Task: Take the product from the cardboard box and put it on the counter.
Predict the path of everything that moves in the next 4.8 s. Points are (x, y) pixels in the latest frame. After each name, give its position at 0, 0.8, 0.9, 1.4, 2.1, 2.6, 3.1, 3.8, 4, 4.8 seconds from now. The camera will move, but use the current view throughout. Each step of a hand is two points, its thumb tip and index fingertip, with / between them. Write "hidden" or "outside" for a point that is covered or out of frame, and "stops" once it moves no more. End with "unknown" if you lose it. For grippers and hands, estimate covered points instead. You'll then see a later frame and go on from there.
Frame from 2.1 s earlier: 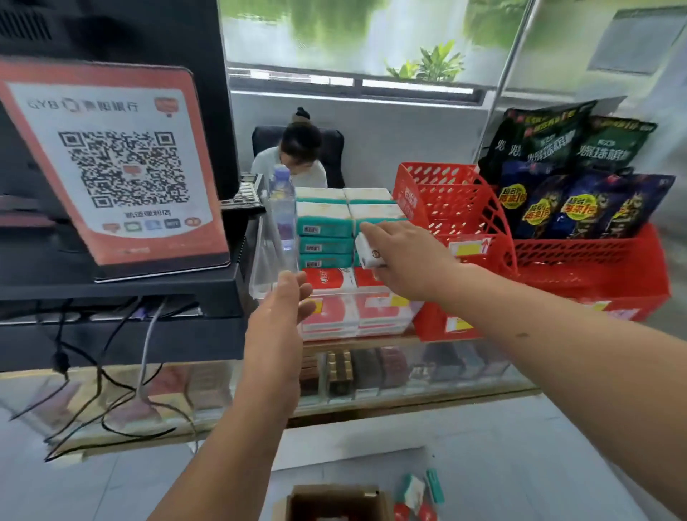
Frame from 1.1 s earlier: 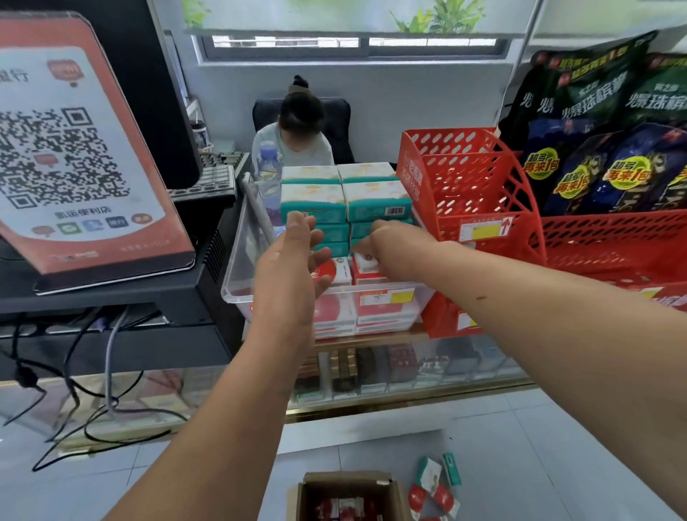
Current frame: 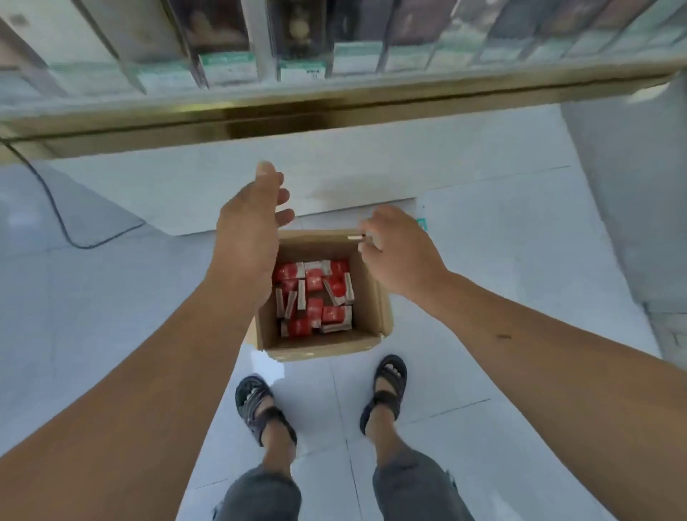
red and white tissue pack: (335, 289) (322, 287) (322, 286) (321, 289) (324, 284) (322, 271) (359, 128) hidden hidden hidden
left hand: (262, 163)/(290, 176) (289, 246)/(299, 248) (289, 247)/(297, 247) (285, 250)/(294, 249) (289, 249)/(297, 248) (277, 240)/(292, 239) outside/(224, 32) unknown
right hand: (371, 241)/(365, 236) (327, 293)/(336, 277) (325, 294)/(333, 277) (319, 303)/(333, 276) (317, 294)/(335, 283) (328, 277)/(330, 262) (357, 180)/(344, 156) unknown

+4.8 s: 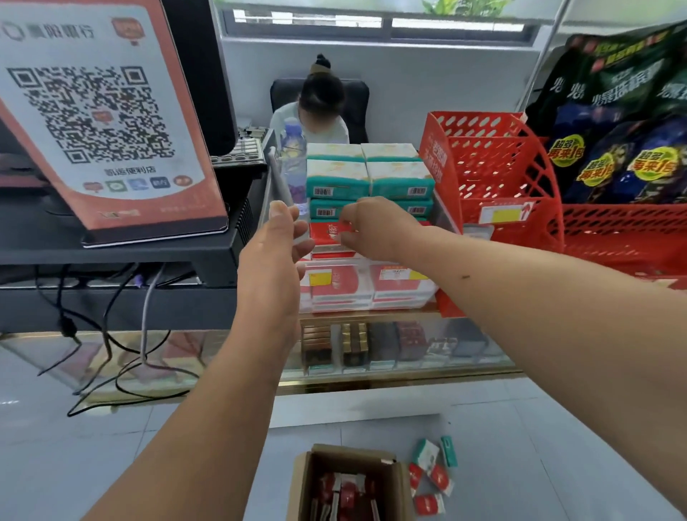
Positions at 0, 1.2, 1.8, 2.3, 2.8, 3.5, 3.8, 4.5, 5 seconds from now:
red and white tissue pack: (375, 509) hidden hidden (357, 493) (360, 464) (389, 263) (399, 226) (393, 250) (394, 261)
left hand: (271, 202)/(302, 207) (325, 467)/(334, 474) (330, 472)/(337, 475) (334, 464)/(344, 471) (317, 424)/(333, 427) (299, 232)/(338, 242) (308, 197)/(344, 213) (320, 199)/(354, 214) (317, 210)/(351, 219)
right hand: (339, 233)/(348, 226) (361, 502)/(361, 499) (360, 511)/(367, 503) (363, 505)/(366, 478) (373, 469)/(370, 436) (403, 266)/(401, 237) (414, 224)/(396, 207) (380, 245)/(397, 257) (372, 252)/(386, 246)

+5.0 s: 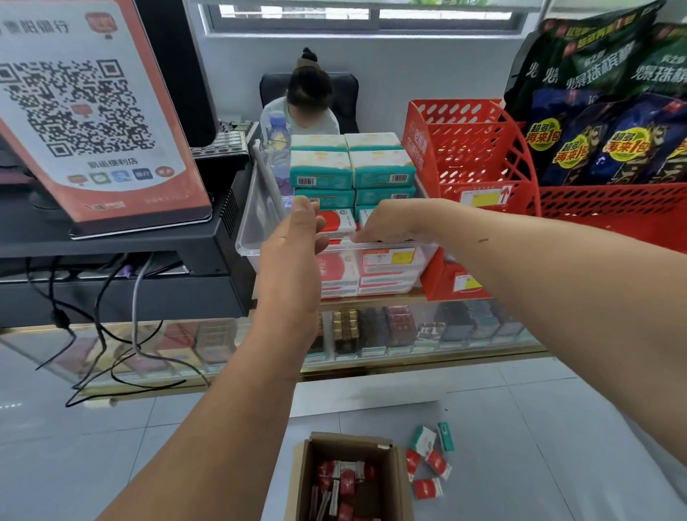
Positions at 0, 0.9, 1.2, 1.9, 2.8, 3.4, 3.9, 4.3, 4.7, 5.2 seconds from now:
red and white tissue pack: (366, 471) (366, 471) (366, 471) (361, 470) (353, 466) (341, 346) (328, 229) (313, 225) (316, 236) (322, 248)
left hand: (292, 195)/(327, 203) (331, 371)/(348, 389) (332, 436)/(342, 451) (331, 454)/(339, 464) (330, 445)/(343, 463) (292, 338)/(323, 347) (278, 224)/(316, 239) (254, 157)/(292, 176) (254, 161)/(287, 175) (261, 165)/(293, 179)
right hand: (355, 238)/(370, 233) (368, 401)/(373, 413) (373, 479)/(378, 496) (359, 481)/(366, 463) (358, 476)/(361, 466) (346, 362)/(354, 340) (345, 241)/(337, 214) (318, 224)/(313, 206) (321, 223)/(318, 231) (331, 253)/(327, 256)

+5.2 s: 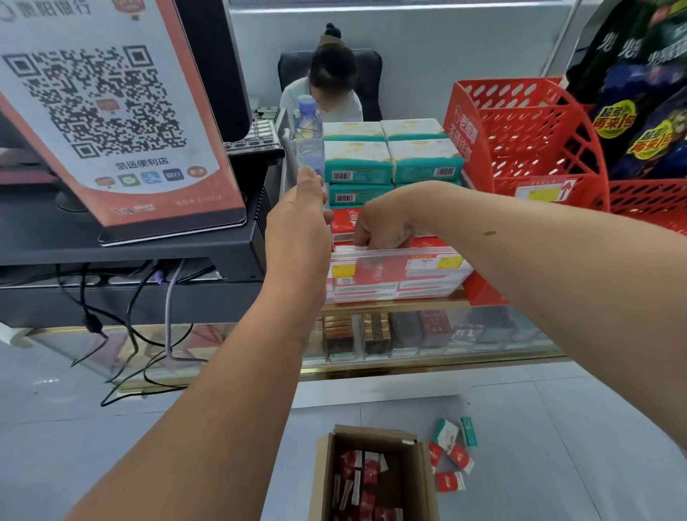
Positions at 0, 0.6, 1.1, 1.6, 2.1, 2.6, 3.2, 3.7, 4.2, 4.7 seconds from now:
red and white tissue pack: (370, 468) (370, 468) (370, 468) (370, 468) (370, 468) (370, 468) (371, 464) (377, 470) (397, 486) (405, 435)
left hand: (303, 164)/(338, 181) (302, 155)/(335, 173) (300, 160)/(335, 177) (285, 216)/(314, 222) (328, 386)/(345, 395) (342, 462)/(351, 470) (342, 443)/(350, 440) (344, 445)/(353, 443) (349, 456)/(366, 469) (305, 391)/(327, 375)
right hand: (369, 256)/(365, 258) (352, 236)/(349, 230) (371, 226)/(368, 231) (351, 234)/(381, 259) (399, 427)/(397, 428) (388, 492)/(393, 484) (361, 462)/(381, 458) (374, 469)/(381, 467) (390, 481)/(404, 471) (401, 420)/(412, 412)

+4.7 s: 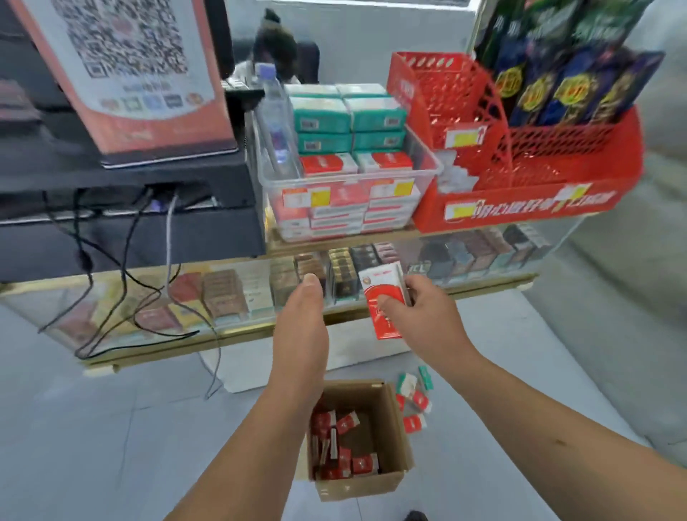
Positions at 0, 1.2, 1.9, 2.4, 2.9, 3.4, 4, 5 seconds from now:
red and white tissue pack: (385, 300) (283, 172) (287, 179) stops
red and white tissue pack: (334, 443) (334, 443) (334, 443) (334, 443) (334, 443) (333, 436) (345, 428) (380, 261)
left hand: (307, 273)/(317, 275) (242, 123)/(267, 126) (283, 194)/(309, 196) (329, 351)/(341, 357) (322, 403)/(328, 403) (320, 399)/(324, 399) (325, 393)/(333, 394) (315, 231)/(343, 239)
right hand: (380, 296)/(388, 290) (289, 165)/(303, 161) (334, 204)/(330, 206) (377, 396)/(375, 411) (343, 434)/(343, 437) (331, 434)/(332, 435) (345, 422)/(344, 425) (387, 245)/(380, 247)

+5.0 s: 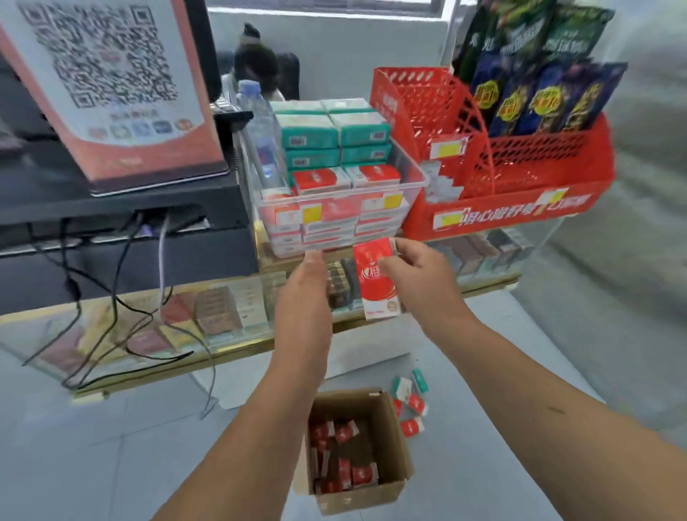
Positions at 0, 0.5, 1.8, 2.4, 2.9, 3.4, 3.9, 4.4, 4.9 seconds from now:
red and white tissue pack: (377, 278) (326, 151) (276, 188) stops
red and white tissue pack: (347, 432) (347, 432) (347, 432) (347, 432) (347, 432) (346, 432) (345, 433) (353, 417) (363, 319)
left hand: (311, 250)/(338, 257) (295, 189)/(329, 198) (265, 170)/(295, 179) (329, 347)/(340, 349) (322, 415)/(333, 422) (326, 406)/(333, 407) (328, 405)/(336, 406) (335, 388)/(355, 397) (325, 283)/(344, 283)
right hand: (382, 260)/(375, 262) (323, 132)/(324, 130) (305, 181)/(299, 191) (381, 378)/(373, 387) (350, 439)/(347, 429) (343, 441)/(345, 438) (349, 436)/(349, 425) (354, 430)/(357, 405) (344, 339)/(362, 281)

